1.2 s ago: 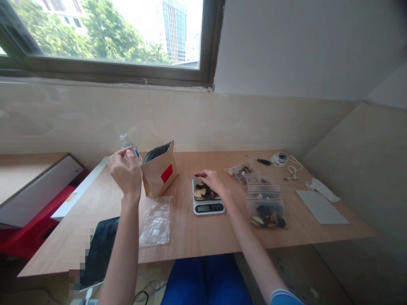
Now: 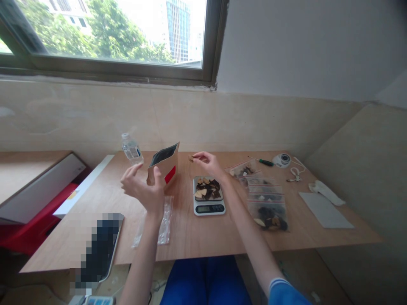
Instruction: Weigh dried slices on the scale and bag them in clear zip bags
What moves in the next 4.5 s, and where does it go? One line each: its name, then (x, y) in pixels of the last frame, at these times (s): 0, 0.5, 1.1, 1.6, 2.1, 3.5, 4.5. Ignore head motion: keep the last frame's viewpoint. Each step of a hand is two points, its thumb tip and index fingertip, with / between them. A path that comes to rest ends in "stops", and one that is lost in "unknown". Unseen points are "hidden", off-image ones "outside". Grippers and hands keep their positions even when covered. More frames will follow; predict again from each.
clear zip bag: (162, 223) (162, 223) (162, 223) (161, 215) (179, 212) (187, 209) (189, 209)
left hand: (157, 171)/(142, 164) (154, 170)/(155, 169) (150, 194)/(145, 189) (172, 219)/(172, 222) (171, 209)/(172, 209) (180, 201)/(181, 207) (182, 202)/(182, 207)
right hand: (194, 160)/(193, 158) (167, 155)/(163, 156) (185, 159)/(178, 157) (180, 231)/(175, 228) (205, 207)/(207, 201) (205, 190)/(202, 183) (205, 188)/(203, 182)

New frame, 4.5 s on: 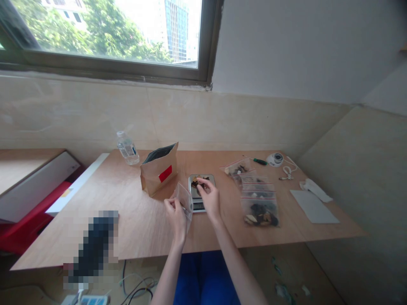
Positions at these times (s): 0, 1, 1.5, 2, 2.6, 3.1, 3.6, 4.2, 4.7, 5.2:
clear zip bag: (182, 205) (182, 204) (174, 208) (166, 207) (175, 203) (178, 202) (177, 201) (178, 205) (180, 214) (196, 217)
bunch of dried slices: (200, 184) (200, 184) (174, 209) (166, 208) (174, 205) (178, 204) (177, 201) (178, 204) (182, 215) (197, 220)
left hand: (177, 199)/(177, 204) (176, 200)/(176, 204) (164, 201)/(164, 205) (156, 201)/(156, 207) (166, 198)/(166, 203) (170, 196)/(169, 201) (169, 198)/(168, 202) (168, 201)/(167, 204) (164, 203)/(163, 199) (179, 209)/(178, 210)
right hand: (199, 185)/(197, 179) (205, 187)/(203, 184) (181, 185)/(174, 182) (172, 196)/(169, 194) (193, 185)/(191, 178) (194, 184)/(190, 179) (204, 180)/(201, 173) (188, 199)/(186, 187) (192, 209)/(186, 208) (214, 207)/(212, 206)

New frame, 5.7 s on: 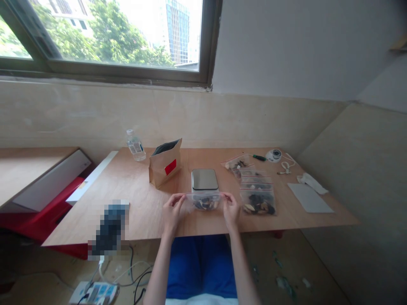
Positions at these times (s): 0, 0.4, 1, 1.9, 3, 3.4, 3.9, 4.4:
clear zip bag: (204, 202) (203, 201) (200, 203) (200, 203) (201, 205) (204, 207) (243, 199) (245, 202)
bunch of dried slices: (204, 203) (203, 203) (200, 206) (201, 204) (202, 208) (203, 213) (243, 203) (241, 204)
left hand: (185, 197)/(185, 197) (188, 198)/(188, 198) (188, 200)/(189, 200) (189, 199)/(190, 200) (183, 195)/(187, 199) (187, 194)/(191, 200) (192, 198)/(196, 201) (188, 197)/(191, 200)
right hand: (223, 195)/(221, 195) (212, 193)/(214, 182) (195, 198)/(190, 200) (204, 197)/(198, 200) (216, 195)/(212, 199) (221, 196)/(215, 201) (255, 194)/(259, 187) (248, 203)/(250, 195)

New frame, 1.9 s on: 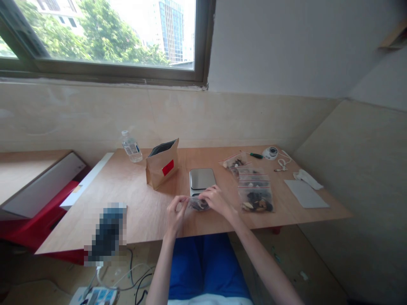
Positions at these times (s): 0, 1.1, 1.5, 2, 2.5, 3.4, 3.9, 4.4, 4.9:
brown paper pouch with red label: (162, 164) (162, 164) (162, 164) (162, 164) (162, 164) (167, 161) (173, 168) stops
clear zip bag: (198, 203) (200, 205) (203, 207) (242, 198) (243, 200) (244, 201) (239, 199) (200, 203) (187, 200)
clear zip bag of dried slices: (256, 199) (256, 199) (256, 199) (256, 199) (256, 199) (256, 199) (263, 201) (216, 210) (222, 215)
bunch of dried slices: (200, 204) (201, 208) (203, 213) (242, 201) (239, 203) (239, 204) (237, 203) (204, 207) (200, 203)
left hand: (188, 200)/(189, 201) (181, 195)/(186, 200) (186, 195)/(189, 200) (190, 198)/(195, 201) (186, 198)/(190, 200) (164, 178)/(158, 173) (164, 186)/(162, 177) (200, 209)/(206, 210) (186, 201)/(191, 201)
right hand: (202, 197)/(197, 200) (215, 195)/(211, 198) (220, 195)/(213, 200) (253, 192)/(257, 185) (246, 201)/(248, 193) (246, 201)/(247, 194) (238, 190)/(236, 185) (207, 199)/(207, 201) (187, 195)/(185, 198)

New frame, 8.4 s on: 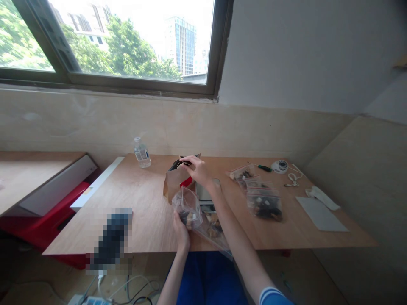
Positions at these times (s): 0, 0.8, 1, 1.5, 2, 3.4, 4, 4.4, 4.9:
clear zip bag: (188, 210) (188, 211) (187, 210) (188, 209) (188, 210) (184, 207) (192, 213) (185, 208) (179, 212)
bunch of dried slices: (187, 218) (186, 217) (186, 216) (186, 216) (186, 216) (181, 220) (186, 203) (190, 191) (195, 175)
right hand: (181, 165)/(179, 162) (194, 204)/(186, 206) unknown

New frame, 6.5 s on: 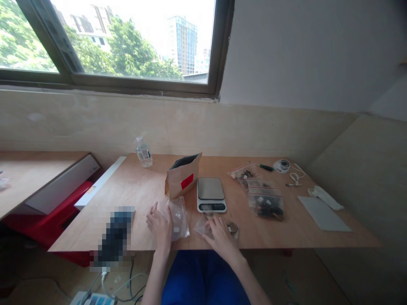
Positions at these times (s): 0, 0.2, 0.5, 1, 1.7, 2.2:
clear zip bag: (177, 219) (176, 217) (175, 216) (169, 226) stops
clear zip bag of dried slices: (215, 229) (218, 231) (219, 230) (198, 214) (207, 205) (183, 205)
left hand: (167, 207)/(157, 203) (181, 219)/(178, 208) (184, 224)/(185, 210) (209, 224)/(212, 231) (186, 219)/(192, 216) unknown
right hand: (206, 231)/(206, 227) (211, 246)/(212, 238) (218, 241)/(216, 247) (208, 217)/(206, 219) (220, 189)/(221, 191) (188, 205)/(183, 201)

